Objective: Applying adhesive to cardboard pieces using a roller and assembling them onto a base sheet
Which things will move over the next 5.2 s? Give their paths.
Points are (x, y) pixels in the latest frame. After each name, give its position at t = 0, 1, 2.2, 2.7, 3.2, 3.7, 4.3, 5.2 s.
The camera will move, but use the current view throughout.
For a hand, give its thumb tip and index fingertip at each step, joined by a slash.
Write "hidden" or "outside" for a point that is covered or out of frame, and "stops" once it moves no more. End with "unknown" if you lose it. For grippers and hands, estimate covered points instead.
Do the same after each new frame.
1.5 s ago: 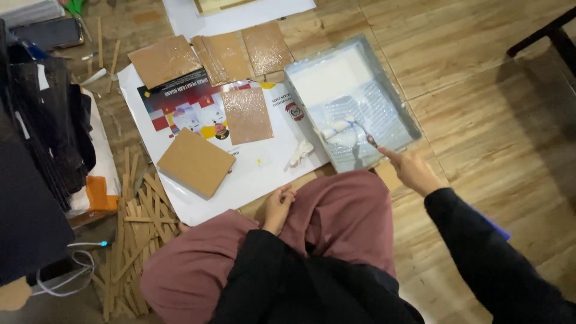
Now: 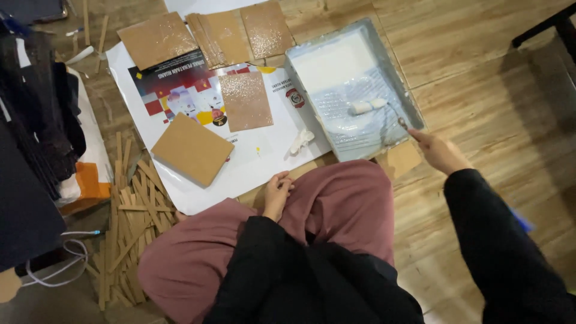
small paint roller with blue handle: (404, 125) (407, 143) (338, 84) (345, 95) (365, 110) (362, 110) (335, 82) (334, 79)
left hand: (289, 182)/(287, 174) (287, 179)/(288, 173) (342, 157)/(328, 145) stops
right hand: (420, 142)/(409, 129) (433, 166)/(416, 150) (354, 104)/(342, 91) (363, 115)/(352, 100) (384, 131)/(372, 116) (380, 131)/(368, 116) (350, 105)/(339, 90) (351, 98)/(340, 86)

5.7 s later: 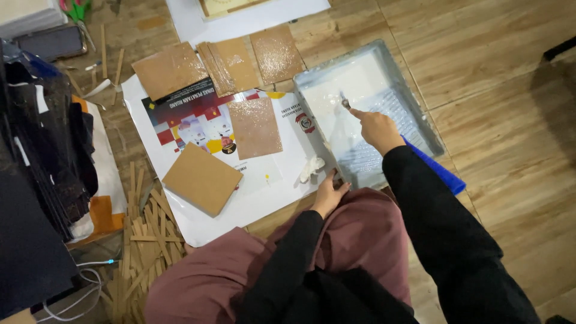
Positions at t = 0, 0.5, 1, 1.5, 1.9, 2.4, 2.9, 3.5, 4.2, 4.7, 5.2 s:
small paint roller with blue handle: (347, 105) (347, 106) (351, 104) (370, 95) (381, 91) (389, 88) (392, 83) (376, 89) (360, 90) stops
right hand: (366, 123)/(353, 112) (366, 123)/(353, 112) (369, 119)/(356, 108) (391, 111)/(374, 100) (399, 104)/(383, 95) (408, 97)/(397, 93) (405, 91)/(395, 88) (395, 103)/(382, 95) (377, 108)/(364, 96) (378, 107)/(365, 96) (375, 105)/(360, 99)

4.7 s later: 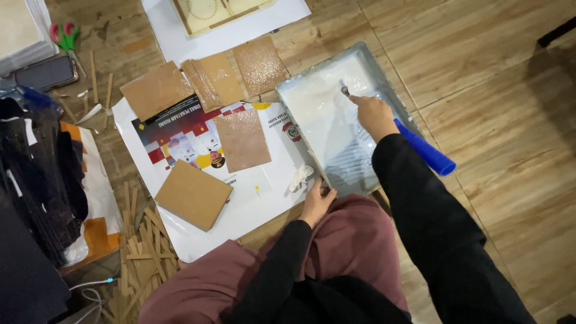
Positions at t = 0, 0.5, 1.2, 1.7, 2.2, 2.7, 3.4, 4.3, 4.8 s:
small paint roller with blue handle: (347, 92) (346, 92) (374, 87) (385, 83) (377, 86) (375, 93) (342, 96) (325, 104) (369, 132)
right hand: (364, 108)/(350, 98) (362, 106)/(347, 101) (389, 97)/(385, 103) (405, 97)/(392, 87) (393, 103)/(389, 99) (392, 105)/(386, 98) (358, 114)/(348, 102) (345, 125)/(331, 112) (393, 152)/(378, 139)

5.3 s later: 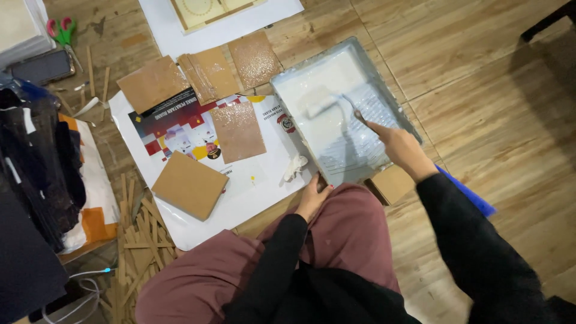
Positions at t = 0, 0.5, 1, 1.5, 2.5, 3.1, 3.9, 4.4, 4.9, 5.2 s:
small paint roller with blue handle: (360, 117) (350, 114) (348, 133) (393, 145) (381, 96) (367, 75) (380, 120) (377, 124) (381, 129) (365, 124)
left hand: (335, 185)/(319, 172) (338, 185)/(324, 172) (338, 185)/(324, 170) (334, 184)/(320, 173) (337, 184)/(320, 173) (335, 184)/(320, 172) (284, 240)/(273, 218) (254, 284)/(245, 262) (258, 280)/(250, 259) (265, 276)/(259, 255)
right hand: (380, 136)/(366, 123) (370, 132)/(357, 120) (368, 155)/(354, 140) (416, 167)/(406, 154) (399, 112)/(388, 101) (379, 93)/(375, 85) (395, 141)/(385, 127) (401, 143)/(383, 130) (413, 149)/(387, 132) (388, 143)/(368, 129)

